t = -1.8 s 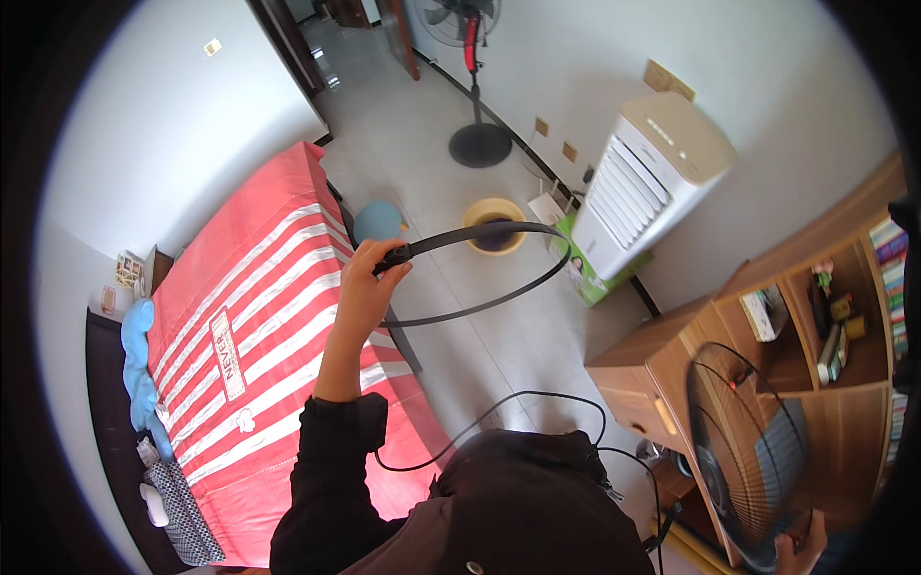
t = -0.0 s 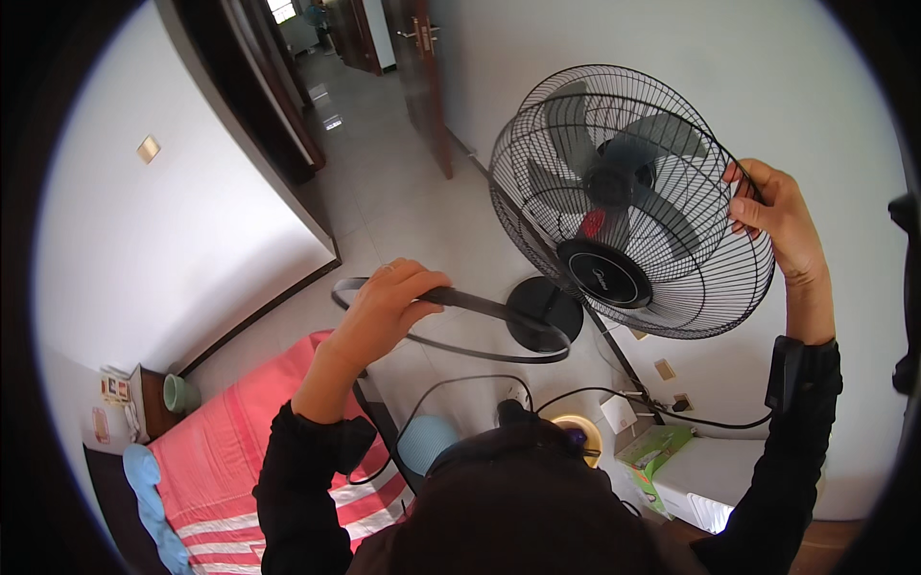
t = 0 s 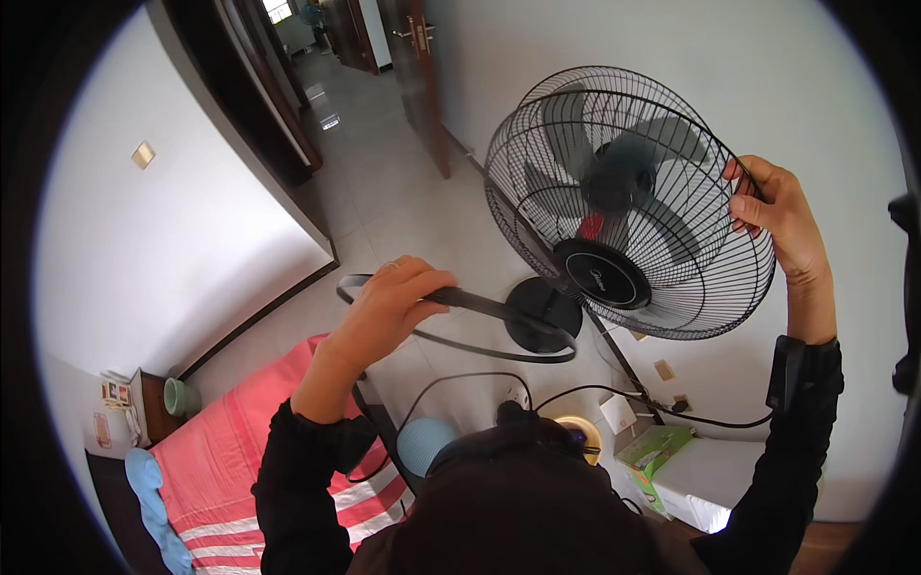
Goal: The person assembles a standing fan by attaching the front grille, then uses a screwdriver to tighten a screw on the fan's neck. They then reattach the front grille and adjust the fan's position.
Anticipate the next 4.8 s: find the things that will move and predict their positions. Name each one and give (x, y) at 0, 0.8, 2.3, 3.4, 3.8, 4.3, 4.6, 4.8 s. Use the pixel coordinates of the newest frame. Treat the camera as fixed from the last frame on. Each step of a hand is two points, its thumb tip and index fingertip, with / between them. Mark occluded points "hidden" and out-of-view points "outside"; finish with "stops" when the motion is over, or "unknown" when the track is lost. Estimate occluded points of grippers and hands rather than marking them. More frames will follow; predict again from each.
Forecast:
black wire front fan grille: (627, 223) (605, 148) (624, 194) (627, 198) (632, 199) (620, 190) stops
black plastic retaining ring: (458, 318) (587, 138) (623, 181) (630, 189) (633, 187) (620, 176) stops
left hand: (440, 314)/(447, 289) (608, 98)/(611, 76) (565, 263)/(571, 257) (560, 262)/(573, 256) (570, 267)/(580, 263) (547, 254)/(564, 247) (549, 252)/(563, 247) (553, 250)/(567, 249)
right hand: (730, 205)/(729, 184) (677, 127)/(679, 131) (694, 101)/(713, 115) (705, 98)/(705, 114) (708, 100)/(716, 109) (688, 79)/(690, 73) (682, 87)/(681, 85) (673, 71)/(678, 69)

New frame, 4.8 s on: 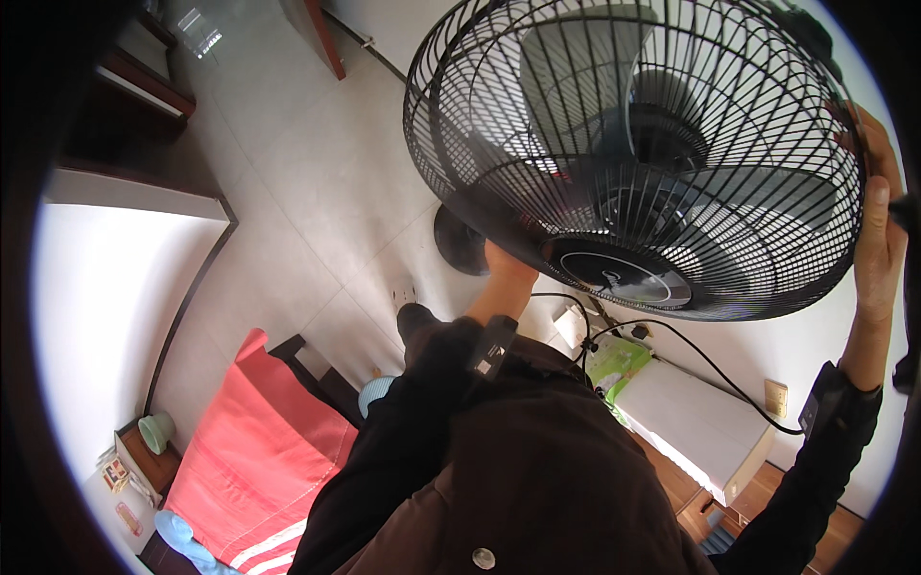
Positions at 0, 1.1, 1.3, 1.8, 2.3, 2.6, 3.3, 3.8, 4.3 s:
black wire front fan grille: (633, 180) (643, 178) (632, 172) (617, 160) (606, 161) (627, 173) (626, 179) (633, 179) (635, 176)
black plastic retaining ring: (636, 155) (647, 161) (640, 156) (628, 141) (617, 144) (633, 157) (632, 164) (638, 163) (642, 159)
left hand: (504, 212)/(521, 202) (530, 227)/(531, 211) (526, 238)/(516, 215) (521, 238)/(509, 216) (499, 235)/(494, 220) (514, 225)/(516, 211) (525, 231)/(518, 213) (511, 217)/(515, 197) (492, 218)/(509, 207)
right hand: (851, 98)/(833, 71) (858, 185)/(845, 141) (852, 229)/(843, 167) (809, 284)/(792, 247) (815, 284)/(808, 257) (850, 243)/(840, 231) (843, 200)/(840, 190) (828, 268)/(834, 140) (802, 267)/(827, 132)

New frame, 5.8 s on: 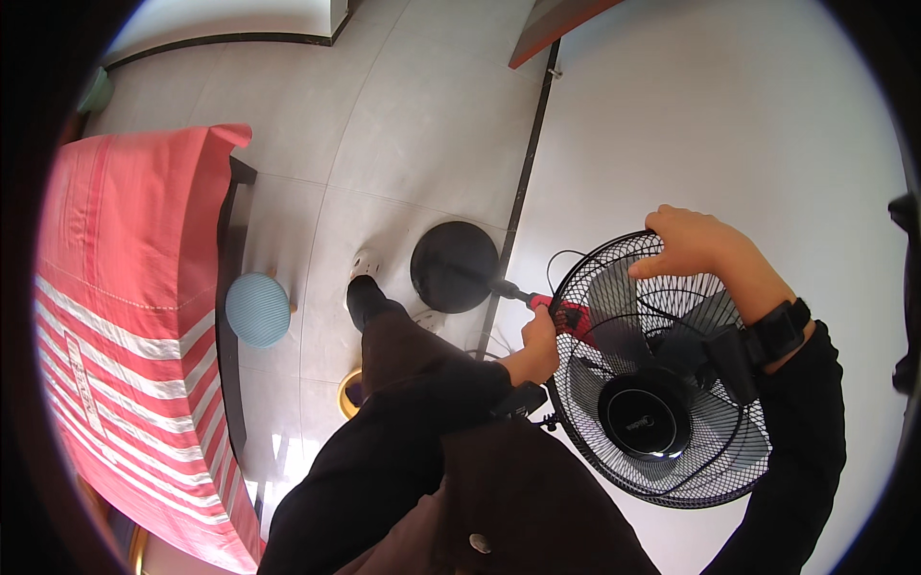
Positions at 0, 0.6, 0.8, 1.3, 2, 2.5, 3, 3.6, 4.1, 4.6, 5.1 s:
black wire front fan grille: (662, 381) (658, 378) (654, 376) (644, 370) (613, 352) (605, 331) (603, 323) (608, 330) (613, 325) (610, 318) (617, 312)
black plastic retaining ring: (669, 368) (667, 368) (665, 367) (655, 364) (622, 350) (613, 331) (610, 322) (616, 329) (622, 325) (620, 318) (627, 313)
left hand: (546, 302)/(568, 308) (541, 303)/(558, 304) (537, 301)/(553, 304) (512, 295)/(525, 298) (498, 325)/(499, 309) (472, 308)/(475, 287) (458, 298)/(461, 275) (459, 303)/(464, 277) (465, 307)/(472, 279) (479, 314)/(487, 285) (510, 328)/(523, 300)
right hand: (633, 276)/(657, 237) (701, 253)/(711, 199) (828, 376)/(865, 287) (696, 507)/(723, 480) (692, 506)/(708, 470) (677, 501)/(682, 471) (677, 490)/(683, 487) (684, 494)/(686, 486) (658, 499)/(658, 467) (642, 493)/(638, 455) (610, 486)/(613, 448)

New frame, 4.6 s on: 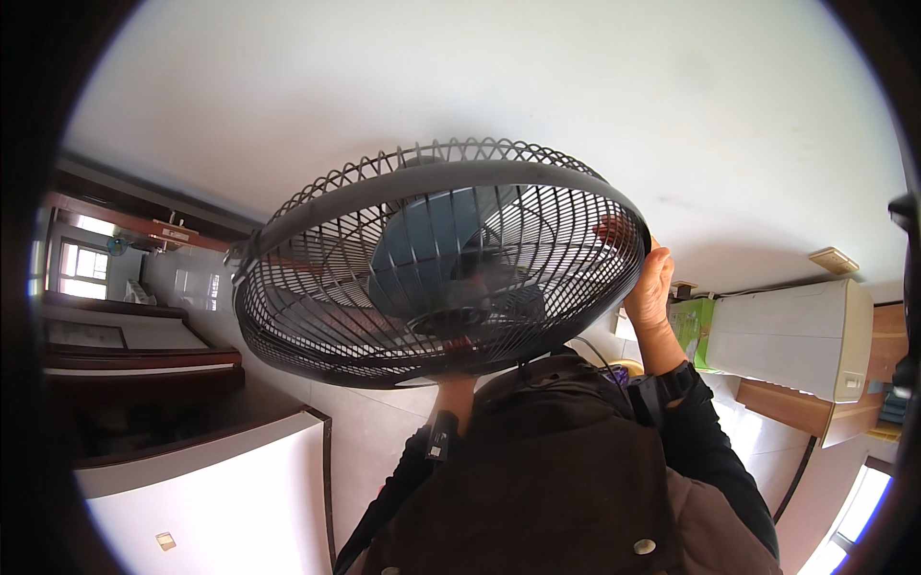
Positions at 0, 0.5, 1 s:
black wire front fan grille: (443, 285) (450, 255) (440, 277)
black plastic retaining ring: (443, 270) (450, 240) (440, 267)
left hand: (479, 369)/(462, 353) (493, 340)/(474, 318) (480, 339)/(459, 320)
right hand: (666, 246)/(617, 227) (667, 263)/(620, 241) (653, 259)/(607, 247)

